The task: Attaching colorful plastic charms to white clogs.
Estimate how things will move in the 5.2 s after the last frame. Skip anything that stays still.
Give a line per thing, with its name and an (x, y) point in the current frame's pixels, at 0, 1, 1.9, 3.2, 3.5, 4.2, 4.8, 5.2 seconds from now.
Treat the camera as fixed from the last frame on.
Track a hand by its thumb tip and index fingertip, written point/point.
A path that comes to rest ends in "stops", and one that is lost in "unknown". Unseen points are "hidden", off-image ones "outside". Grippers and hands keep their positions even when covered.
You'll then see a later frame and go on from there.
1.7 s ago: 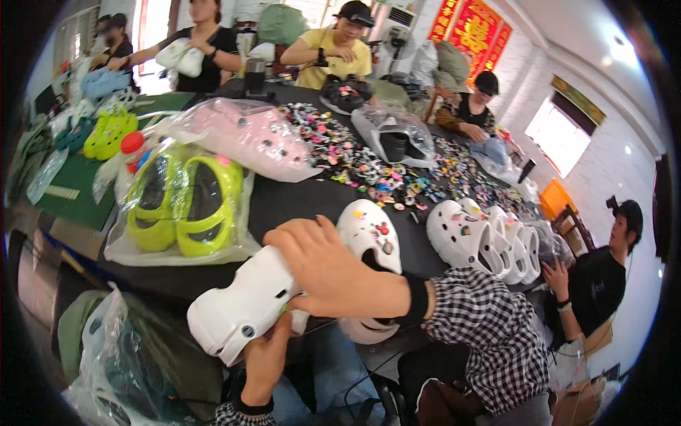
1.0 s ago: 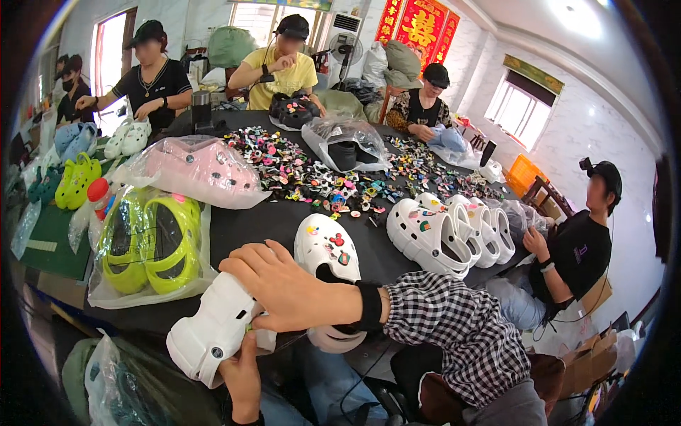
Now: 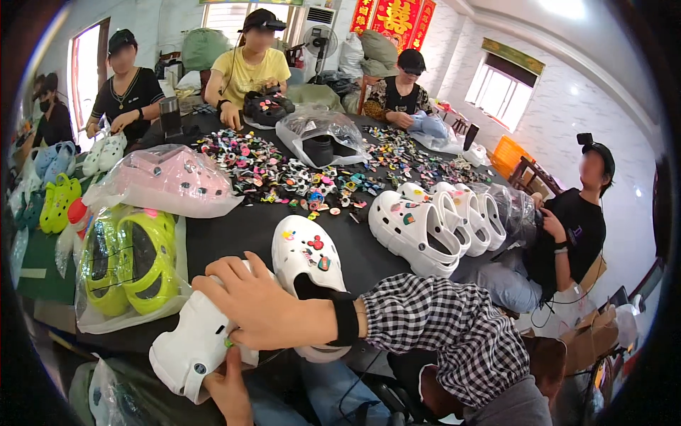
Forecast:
white clog with red rectangular charm: (202, 335) (203, 332) (201, 338) (251, 295) (255, 296) (244, 295) (245, 292) (246, 289)
light green charm: (229, 343) (228, 340) (232, 336) (219, 275) (224, 276) (209, 273) (214, 283) (214, 278)
left hand: (236, 352)/(240, 352) (230, 348)/(242, 358) (232, 352)/(228, 333) (224, 337)/(235, 300) (246, 342)/(239, 301) (232, 292)/(236, 274) (229, 317)/(237, 291) (227, 304)/(242, 283)
right hand: (239, 328)/(201, 282) (236, 325)/(201, 282) (243, 328)/(208, 277) (315, 363)/(308, 339) (314, 366)/(305, 341) (312, 370)/(304, 347) (316, 360)/(307, 331) (315, 363)/(305, 328)

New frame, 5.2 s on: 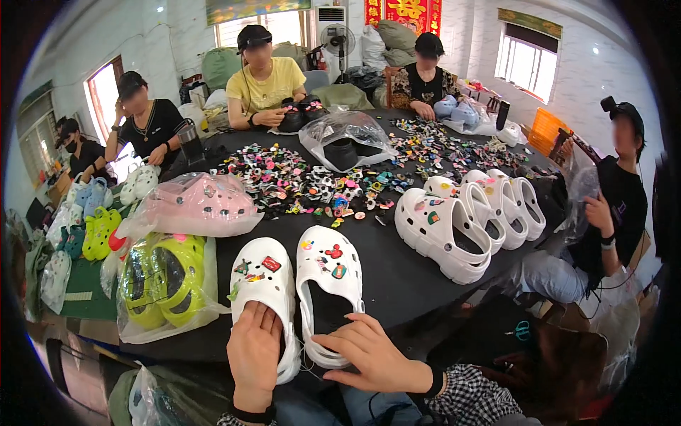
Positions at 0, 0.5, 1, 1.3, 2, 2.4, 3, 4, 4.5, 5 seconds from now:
white clog with red rectangular charm: (264, 300) (260, 301) (264, 302) (262, 304) (265, 305) (264, 306) (261, 307) (255, 309) (255, 313) (254, 315)
light green charm: (234, 292) (229, 293) (235, 294) (234, 295) (237, 295) (235, 295) (231, 300) (225, 309) (228, 316) (225, 315)
pink charm: hidden hidden hidden hidden hidden (330, 212) (275, 288) (265, 301) (270, 310) (267, 309)
left hand: (245, 314)/(262, 294) (256, 317)/(257, 297) (261, 320)/(260, 300) (264, 320)/(264, 303) (266, 320)/(266, 301) (266, 319)/(268, 300) (260, 324)/(261, 304) (263, 335)/(255, 311) (273, 343)/(265, 320) (280, 341)/(269, 319)
right hand: (329, 370)/(319, 336) (381, 203)/(373, 200) (381, 186)/(383, 186) (381, 199)/(381, 192) (363, 199)/(358, 196) (339, 206)/(330, 208) (280, 292)/(276, 282) (275, 304)/(262, 282) (273, 314)/(238, 240) (269, 309)/(238, 240)

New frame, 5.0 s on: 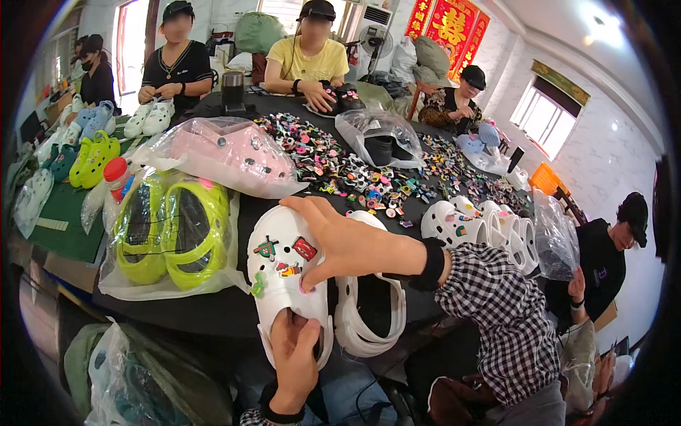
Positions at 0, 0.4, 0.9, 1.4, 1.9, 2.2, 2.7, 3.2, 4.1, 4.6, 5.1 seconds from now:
white clog with red rectangular charm: (289, 290) (292, 282) (300, 278) (294, 283) stops
white clog with red Mickey charm: (369, 286) (369, 286) (368, 282) (381, 280) (387, 273) (362, 282) (357, 286) (365, 284) (354, 288) (363, 290) (362, 291)
light green charm: (257, 285) (263, 273) (274, 249) (278, 245) stops
pink charm: (306, 285) (320, 273) (330, 260) (325, 254) stops
small pale charm: hidden hidden hidden hidden hidden hidden hidden hidden (402, 214) (396, 264) (388, 277)
left hand: (314, 322)/(301, 296) (314, 306)/(306, 280) (319, 289)/(310, 264) (383, 332)/(380, 301) (419, 306)/(391, 267) (414, 307)/(383, 274) (392, 299)/(380, 283) (377, 295)/(377, 286) (374, 301)/(376, 289) (379, 302)/(377, 281) (385, 305)/(388, 289)
right hand: (310, 286)/(291, 203) (359, 260)/(353, 210) (371, 280)/(360, 242) (387, 286)/(378, 258) (390, 287)/(384, 258) (372, 297)/(384, 262) (410, 294)/(401, 271) (394, 198)/(395, 195) (417, 217)/(404, 210) (405, 265)/(399, 255) (396, 281)/(391, 269)

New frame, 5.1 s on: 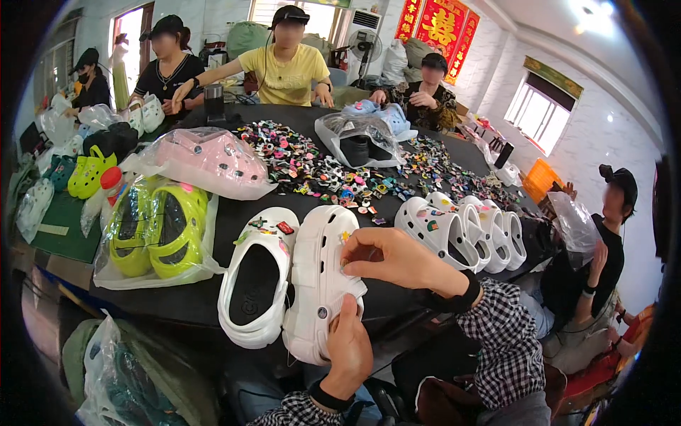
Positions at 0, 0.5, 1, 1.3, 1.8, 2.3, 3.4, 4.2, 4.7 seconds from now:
white clog with red Mickey charm: (322, 283) (318, 285) (327, 285) (325, 286) (332, 287) (329, 287) (349, 272) (334, 273) (330, 270)
left hand: (344, 297)/(351, 283) (343, 301)/(354, 289) (346, 302)/(355, 289) (347, 307)/(354, 294) (351, 312)/(346, 295) (350, 312)/(348, 297) (344, 283)/(344, 252) (241, 335)/(209, 297) (278, 342)/(224, 305)
right hand: (350, 272)/(347, 260) (351, 278)/(352, 268) (356, 278)/(343, 198) (353, 285)/(334, 206) (353, 288)/(335, 206) (344, 283)/(322, 209) (360, 312)/(368, 270) (326, 348)/(338, 314) (323, 340)/(332, 306)

